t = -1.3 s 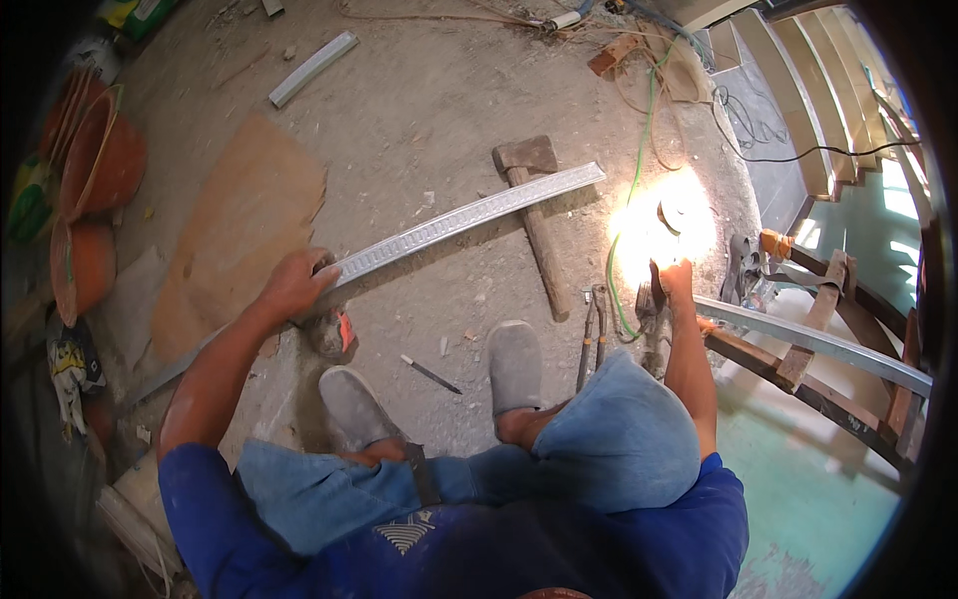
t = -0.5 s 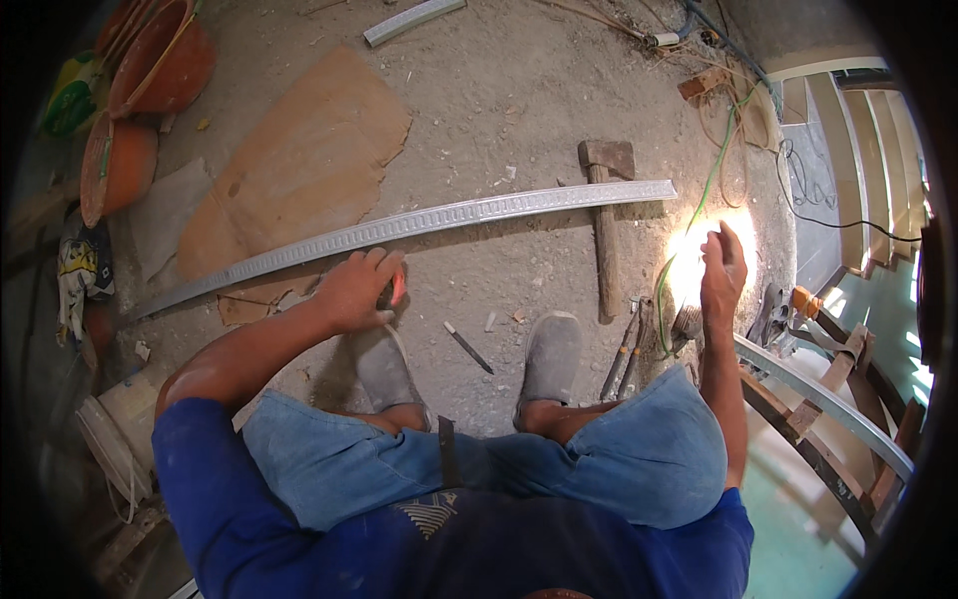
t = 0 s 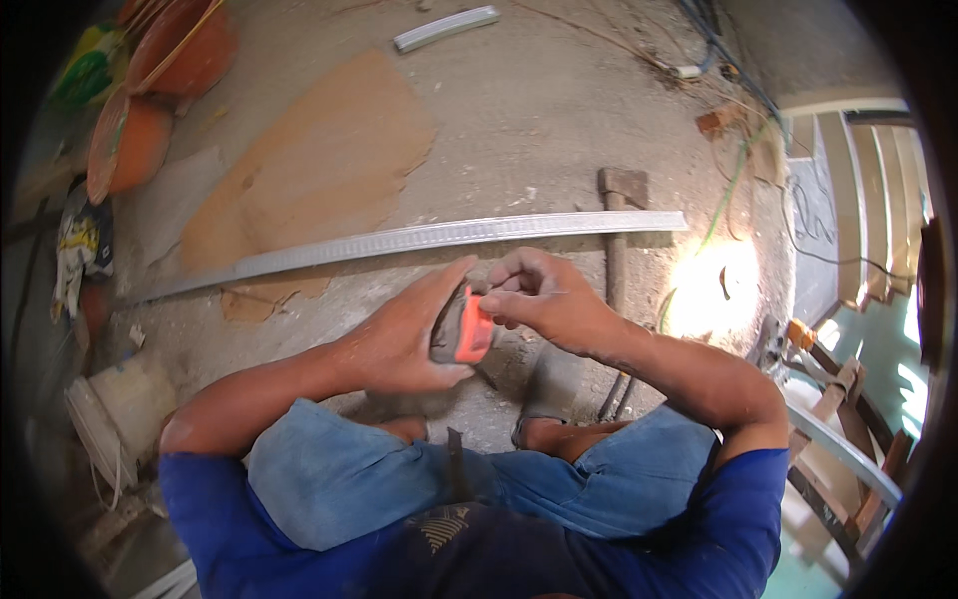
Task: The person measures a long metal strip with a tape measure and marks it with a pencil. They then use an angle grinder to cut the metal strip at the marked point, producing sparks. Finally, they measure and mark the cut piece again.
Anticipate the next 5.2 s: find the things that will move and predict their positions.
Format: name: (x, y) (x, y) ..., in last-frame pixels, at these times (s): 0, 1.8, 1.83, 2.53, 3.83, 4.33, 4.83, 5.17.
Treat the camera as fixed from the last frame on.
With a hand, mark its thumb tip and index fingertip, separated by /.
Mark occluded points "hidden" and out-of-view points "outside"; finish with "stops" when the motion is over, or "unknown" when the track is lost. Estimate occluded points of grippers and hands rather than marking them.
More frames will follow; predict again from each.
long metal strip: (392, 240) (348, 248) (349, 248) (390, 256) (348, 245) (255, 262) stops
orange and black tape measure: (463, 326) (587, 338) (587, 339) (571, 342) (576, 339) (551, 335) (611, 299) (575, 295)
left hand: (466, 376)/(473, 256) (239, 253)/(248, 267) (238, 256)/(247, 268) (227, 281)/(237, 277) (241, 271)/(249, 278) (443, 354)/(450, 319) (264, 345)/(261, 325) (202, 324)/(199, 308)
right hand: (490, 296)/(485, 286) (583, 364)/(572, 339) (583, 364)/(572, 339) (571, 364)/(559, 345) (571, 363)/(560, 341) (541, 358)/(534, 335) (607, 325)/(594, 299) (567, 319)/(558, 298)

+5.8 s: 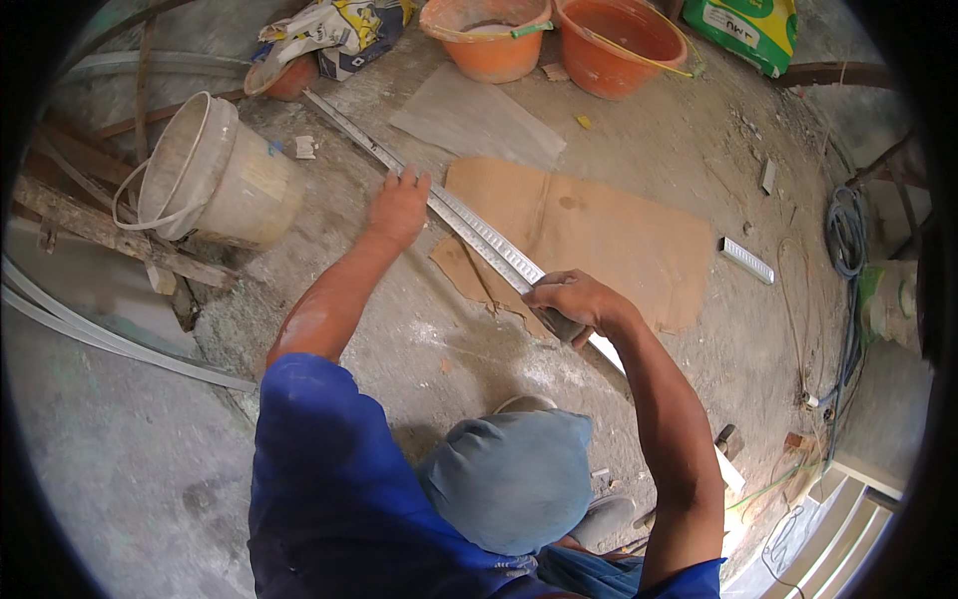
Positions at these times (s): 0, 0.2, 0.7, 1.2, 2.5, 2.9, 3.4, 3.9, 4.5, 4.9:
orange and black tape measure: (557, 316) (538, 297) (548, 305) (531, 295) (695, 451) (694, 450) (694, 451) (703, 466) stops
left hand: (416, 198)/(422, 176) (406, 192)/(410, 174) (428, 226)/(433, 195) (557, 362)/(570, 330) (541, 351)/(569, 327) (660, 360)/(663, 339) (652, 396)/(650, 382) (650, 393)/(647, 380) stops
right hand: (528, 303)/(532, 303) (505, 278)/(511, 282) (513, 281)/(519, 284) (523, 291)/(531, 283) (699, 466)/(698, 440) (699, 465)/(698, 440) (701, 467)/(700, 443) (704, 478)/(710, 454) stops

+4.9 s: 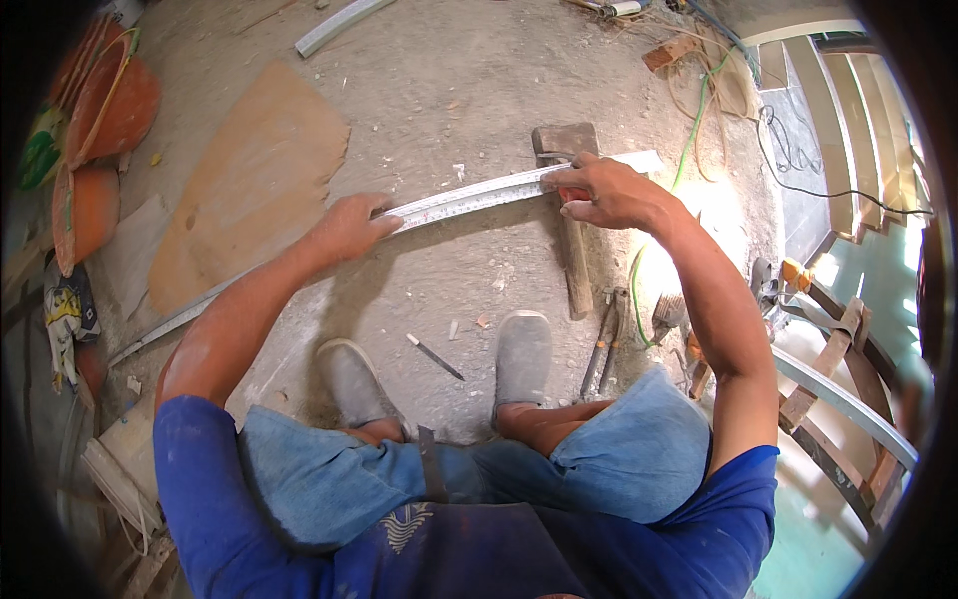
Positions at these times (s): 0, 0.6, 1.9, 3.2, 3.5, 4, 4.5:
long metal strip: (410, 216) (410, 216) (410, 216) (410, 216) (399, 217) (386, 214) (417, 209)
orange and black tape measure: (573, 193) (573, 193) (496, 292) (463, 356) stops
green angle grinder: (674, 297) (674, 297) (674, 297) hidden (694, 288) (689, 276) (765, 290)
left hand: (394, 220)/(390, 210) (349, 212)/(345, 204) (351, 326)/(344, 314) (384, 269)/(381, 225) (372, 249)/(373, 209) (365, 230)/(375, 188) (561, 242)/(581, 241)
right hand: (573, 211)/(551, 183) (570, 212)/(549, 180) (488, 317)/(474, 268) (629, 228)/(638, 246) (691, 276)/(693, 272) (688, 253)/(689, 248) (738, 271)/(766, 264)

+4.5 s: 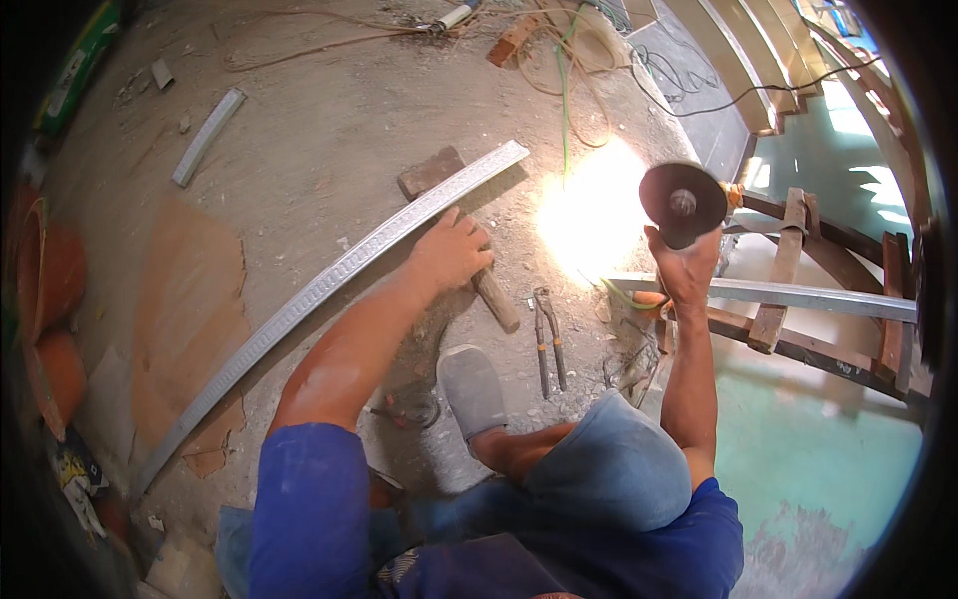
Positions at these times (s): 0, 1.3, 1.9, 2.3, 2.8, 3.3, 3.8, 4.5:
long metal strip: (317, 289) (317, 289) (317, 289) (313, 288) (309, 305) (307, 309) stops
green angle grinder: (684, 232) (580, 206) (586, 211) (653, 190) (598, 216) (597, 212) stops
wooden-handled hammer: (461, 232) (434, 248) stops
left hand: (468, 266)/(488, 257) (560, 299)/(577, 234) (558, 307)/(592, 249) (405, 267)/(406, 204) (278, 357)/(265, 319) (279, 354)/(264, 334) (280, 353)/(267, 330) (281, 352)/(268, 326)
right hand: (651, 225)/(678, 205) (591, 184)/(557, 186) (595, 190)/(562, 194) (645, 197)/(647, 176) (590, 221)/(593, 193) stops

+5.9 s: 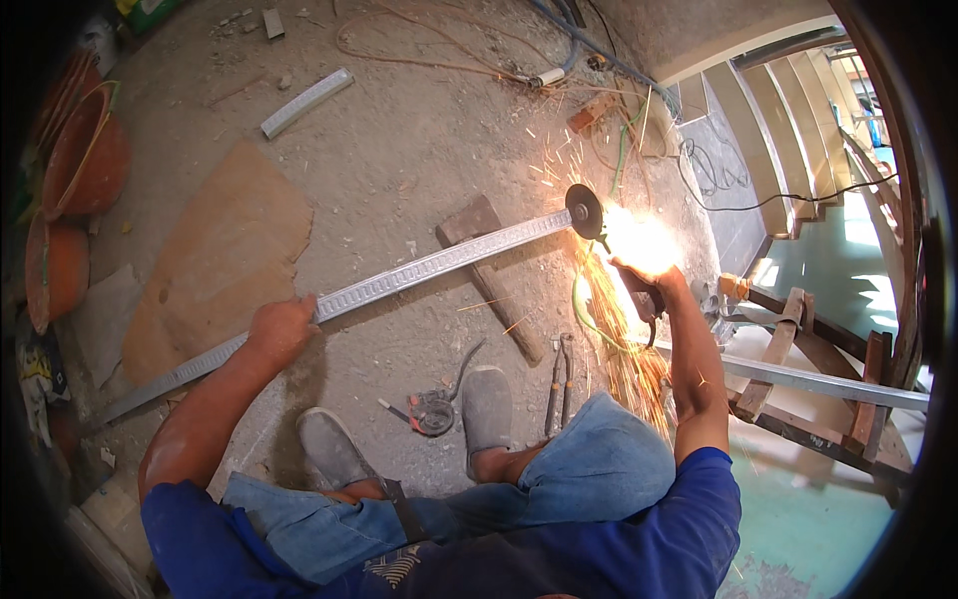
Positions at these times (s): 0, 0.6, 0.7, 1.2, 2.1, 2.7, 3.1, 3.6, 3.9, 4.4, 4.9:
left hand: (312, 333)/(308, 302) (313, 330)/(305, 308) (303, 329)/(295, 312) (293, 324)/(290, 317) (294, 329)/(292, 321) (296, 330)/(295, 316) (301, 347)/(305, 307) (301, 345)/(306, 311) (298, 349)/(307, 310) (305, 343)/(307, 310) (305, 342)/(308, 309)

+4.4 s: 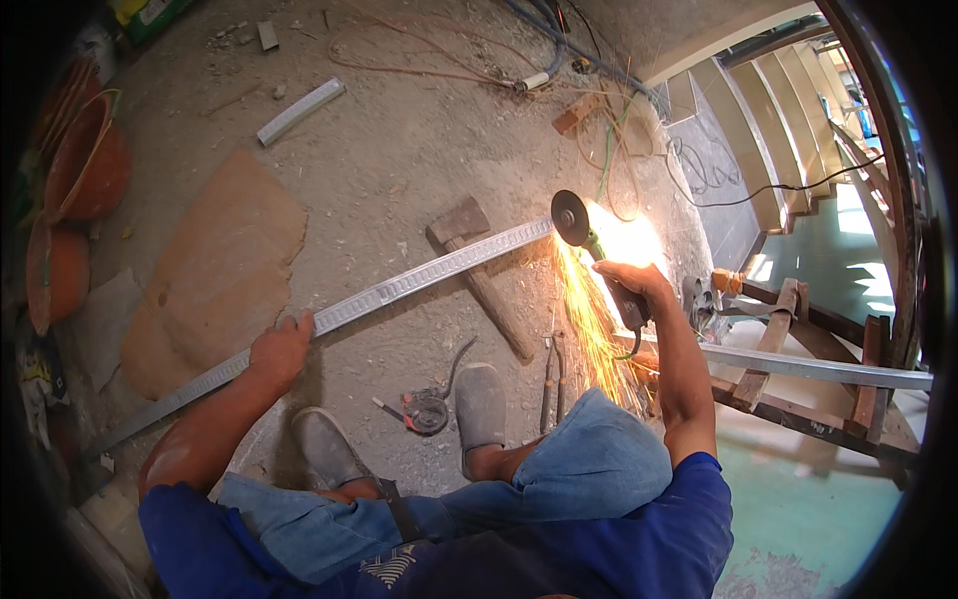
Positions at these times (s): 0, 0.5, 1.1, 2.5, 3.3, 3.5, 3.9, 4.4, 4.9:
left hand: (302, 347)/(303, 315) (301, 346)/(305, 315) (297, 345)/(305, 314) (286, 345)/(285, 336) (292, 347)/(285, 336) (291, 345)/(286, 335) (290, 343)/(284, 334) (299, 347)/(293, 320) (298, 348)/(289, 320)
right hand: (595, 266)/(612, 286) (595, 264)/(610, 281) (593, 261)/(608, 277) (595, 261)/(612, 282) (595, 256)/(614, 276) (596, 262)/(616, 284) (589, 262)/(603, 277) (593, 255)/(606, 269) (589, 250)/(599, 263)

